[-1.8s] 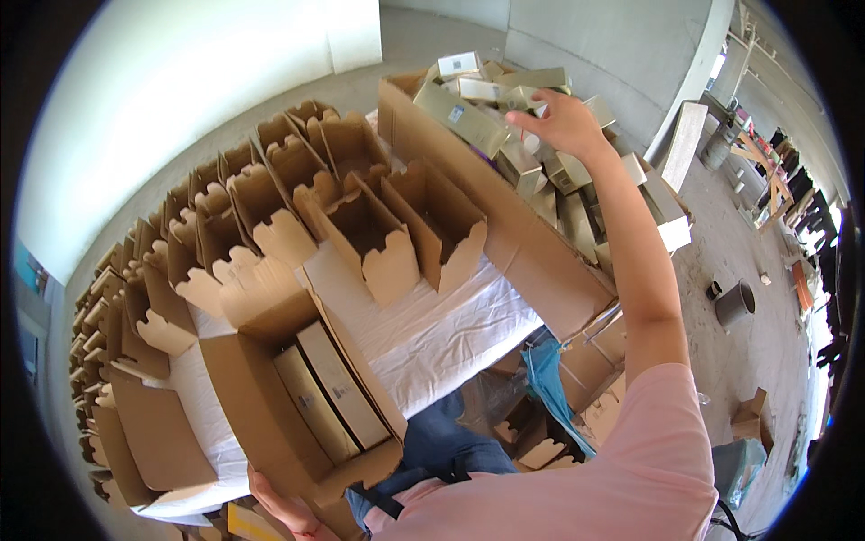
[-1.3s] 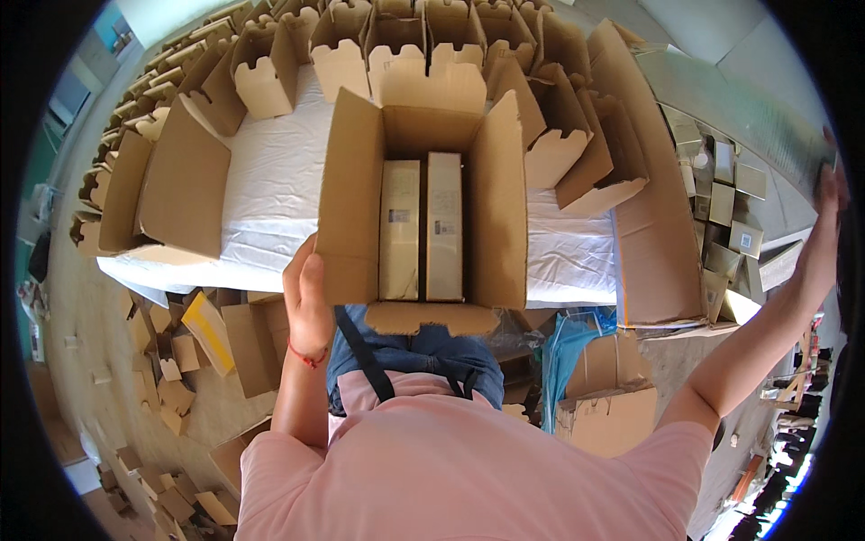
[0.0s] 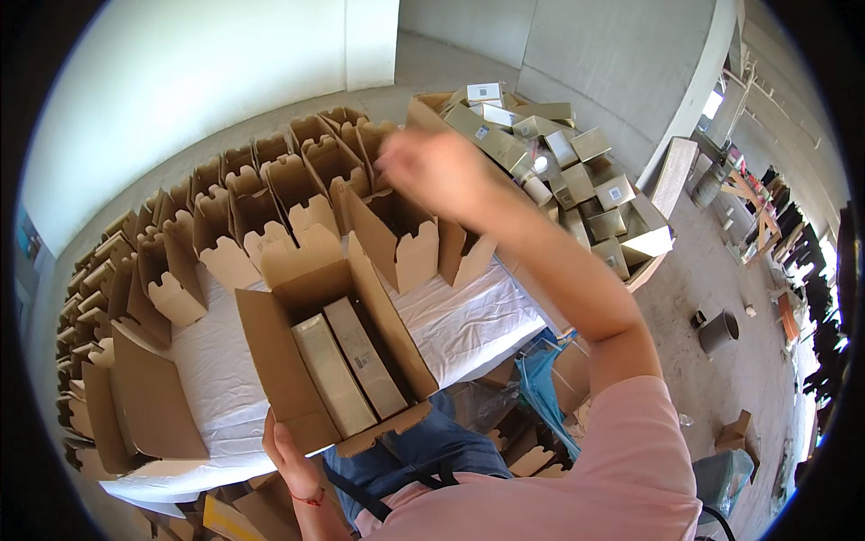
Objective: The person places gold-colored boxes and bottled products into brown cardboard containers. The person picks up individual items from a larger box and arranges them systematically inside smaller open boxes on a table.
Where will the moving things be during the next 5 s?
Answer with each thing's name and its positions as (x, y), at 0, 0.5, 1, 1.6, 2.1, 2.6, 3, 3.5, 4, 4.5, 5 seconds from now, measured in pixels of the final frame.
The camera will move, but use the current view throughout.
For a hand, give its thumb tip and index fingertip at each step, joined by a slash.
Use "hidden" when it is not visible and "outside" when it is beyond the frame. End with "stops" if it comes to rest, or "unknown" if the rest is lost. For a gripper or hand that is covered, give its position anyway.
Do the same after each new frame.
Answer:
large open cardboard box: (338, 352) (328, 368) (345, 352) (356, 330) (368, 326) (205, 350) (172, 381) stops
gold product box: (484, 137) (498, 138) (401, 185) (380, 346) (170, 374) stops
small open cardboard box: (395, 237) (395, 237) (395, 237) (395, 237) (395, 237) (395, 237) (395, 237) (395, 237) (409, 226) (381, 235) (331, 298)
white bottle with gold band: hidden hidden hidden hidden hidden hidden hidden (532, 172) (532, 172) (517, 161) (506, 155)
clear plastic bag: hidden hidden hidden hidden hidden hidden hidden hidden (501, 138) (488, 135) (482, 134)
left hand: (276, 420)/(291, 392) (266, 436)/(277, 410) (276, 421)/(293, 394) (292, 414)/(301, 392) (365, 427)/(304, 379) (155, 435)/(163, 414) (152, 473)/(133, 453) (277, 404)/(266, 382) (403, 225)/(366, 202) (349, 246)/(343, 259) (286, 317)/(273, 310)
right hand: (405, 171)/(406, 163) (517, 149)/(530, 140) (517, 150)/(483, 131) (357, 311)/(324, 285) (443, 377)/(436, 318) (258, 400)/(251, 370) (209, 440)/(202, 386) (346, 370)/(336, 349) (487, 323)/(486, 306) (505, 148)/(511, 138) (497, 149)/(507, 144)

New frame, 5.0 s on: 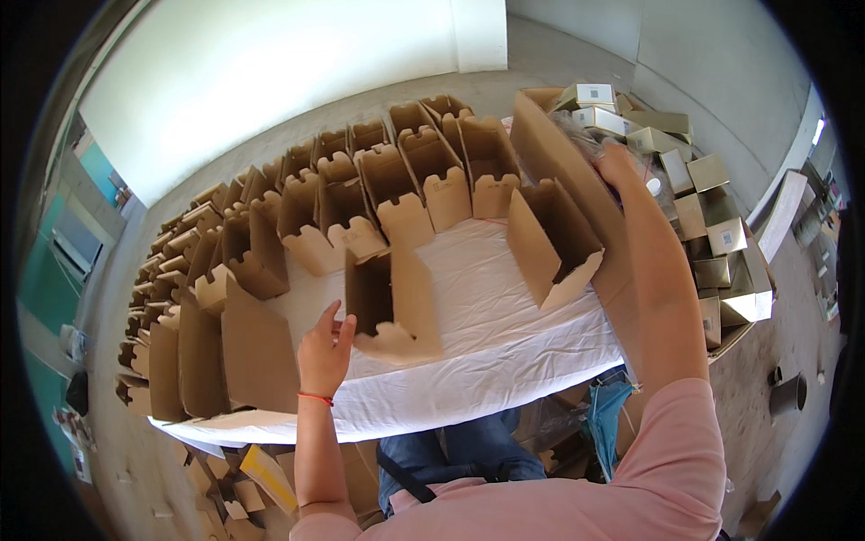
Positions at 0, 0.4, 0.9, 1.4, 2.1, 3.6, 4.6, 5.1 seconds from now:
small open cardboard box: (389, 300) (389, 300) (389, 300) (389, 300) (389, 300) (389, 300) (408, 301) (332, 330)
white bottle with gold band: (603, 171) (580, 169) (435, 489) (445, 487) (418, 495) (436, 451) (356, 356) (334, 326)
clear plastic bag: (581, 138) (502, 37) (382, 401) (387, 461) (420, 465) (438, 447) (353, 358) (331, 330)
left hand: (350, 320)/(340, 310) (395, 366)/(390, 329) (395, 447)/(405, 424) (422, 483)/(420, 473) (395, 496)/(408, 468) (428, 462)/(422, 434) (406, 337)/(372, 297) (334, 362)/(298, 334)
right hand: (596, 157)/(607, 151) (581, 113)/(586, 96) (420, 448)/(407, 442) (437, 463)/(440, 440) (442, 495)/(439, 491) (447, 441)/(431, 407) (418, 321)/(418, 314) (374, 335)/(378, 308)

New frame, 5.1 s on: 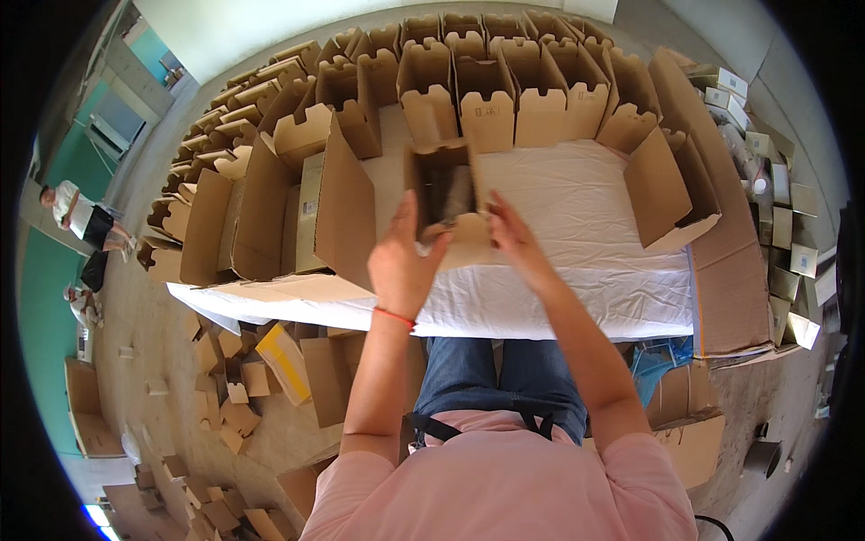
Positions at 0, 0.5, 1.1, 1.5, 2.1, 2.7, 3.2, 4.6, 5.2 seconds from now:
small open cardboard box: (446, 200) (380, 204) stops
small open cardboard box: (670, 189) (670, 189) (600, 166) (482, 218) (482, 215) (506, 214) stops
white bottle in clear bag: hidden (752, 162) (752, 162) (752, 162) (738, 142) (499, 319) (491, 344) (526, 213) (487, 199)
left hand: (444, 235)/(409, 194) (468, 276)/(469, 246) (471, 269)/(471, 241) (432, 263)/(425, 244) (439, 268)/(433, 250) (499, 326)/(519, 305) (483, 338)/(495, 319) (474, 246)/(471, 205) (477, 238)/(466, 203)
right hand: (492, 217)/(495, 192) (516, 225)/(532, 192) (628, 215)/(631, 208) (665, 162)/(668, 148) (746, 153)/(755, 165) (529, 394)/(552, 365) (536, 384)/(547, 377) (550, 205)/(534, 190) (524, 216)/(520, 204)

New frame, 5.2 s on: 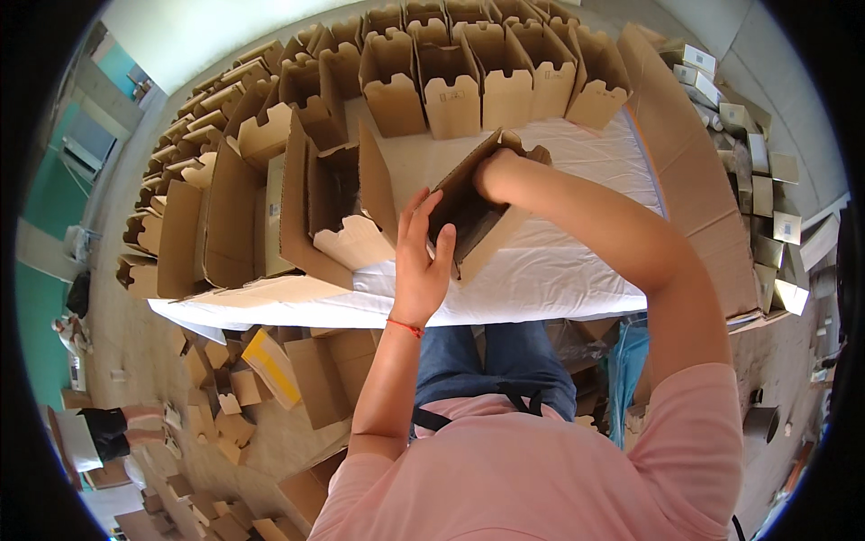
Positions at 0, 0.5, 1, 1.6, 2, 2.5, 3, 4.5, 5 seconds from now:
small open cardboard box: (480, 203) (480, 202) (410, 174) (405, 181) stops
small open cardboard box: (503, 78) (503, 78) (503, 78) (503, 78) (537, 112) (535, 238) (556, 220) stops
white bottle in clear bag: (456, 185) (420, 176) (420, 176) (420, 176) hidden hidden hidden hidden hidden
white bottle with gold band: hidden hidden hidden hidden hidden (721, 118) (692, 109) (732, 139) (724, 209)
left hand: (448, 226)/(435, 191) (434, 283)/(406, 258) (437, 274)/(402, 243) (466, 263)/(469, 251) (462, 265)/(468, 253) (456, 262)/(459, 251) (457, 263)/(461, 253) (459, 270)/(458, 254) (480, 284)/(480, 270)
right hand: (497, 200)/(492, 188) (524, 229)/(523, 211) (458, 191)/(447, 179) (504, 102)/(505, 77) (557, 142)/(557, 138) (697, 198)/(697, 172) (704, 129)/(705, 112) (740, 153)/(736, 132) (765, 279)/(758, 227)

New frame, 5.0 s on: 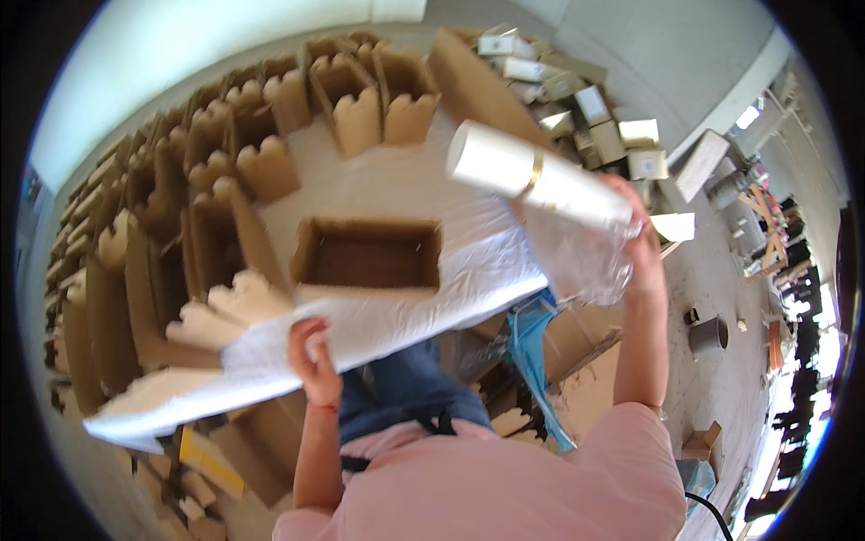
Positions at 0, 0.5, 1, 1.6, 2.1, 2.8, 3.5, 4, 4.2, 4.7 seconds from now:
white bottle with gold band: (541, 179) (268, 378) (290, 397) (366, 394) (396, 371) (343, 403) (364, 425) (419, 257) (369, 257) (285, 225)
clear plastic bag: (584, 257) (396, 360) (393, 374) (404, 387) (357, 393) (352, 403) (347, 416) (410, 256) (362, 257) (282, 220)
left hand: (323, 334)/(320, 320) (220, 399)/(229, 356) (252, 434)/(243, 372) (392, 411)/(358, 363) (393, 427)/(378, 376) (355, 423)/(343, 375) (314, 426)/(311, 396) (317, 360)/(303, 316) (323, 332)/(300, 299) (329, 322)/(292, 284)
right hand: (621, 230)/(598, 179) (418, 351)/(408, 340) (425, 374)/(411, 378) (390, 408)/(385, 368) (393, 401)/(393, 346) (387, 439)/(369, 391) (416, 447)/(378, 413) (466, 337)/(437, 261) (414, 273)/(375, 232) (357, 235)/(342, 213)

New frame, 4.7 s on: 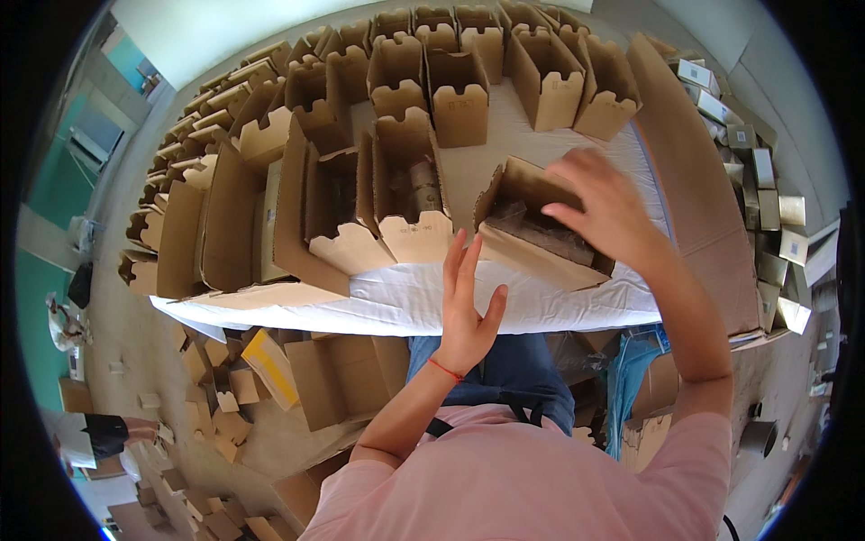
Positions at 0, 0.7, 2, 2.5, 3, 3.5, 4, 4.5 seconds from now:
small open cardboard box: (543, 223) (483, 173) stops
white bottle with gold band: hidden hidden (722, 123) (701, 124) (729, 107) (583, 136) (629, 290) (565, 262)
left hand: (498, 286)/(479, 237) (471, 306)/(460, 268) (488, 282)/(496, 271) (490, 291)/(501, 281) (498, 290)/(506, 278) (503, 283)/(510, 274) (583, 318)/(570, 280) (564, 294)/(555, 279)
right hand: (556, 212)/(546, 184) (510, 158)/(515, 165) (671, 131)/(670, 120) (703, 134)/(705, 124) (740, 107)/(746, 103) (589, 153)/(593, 127) (648, 288)/(654, 248) (699, 131)/(693, 116)

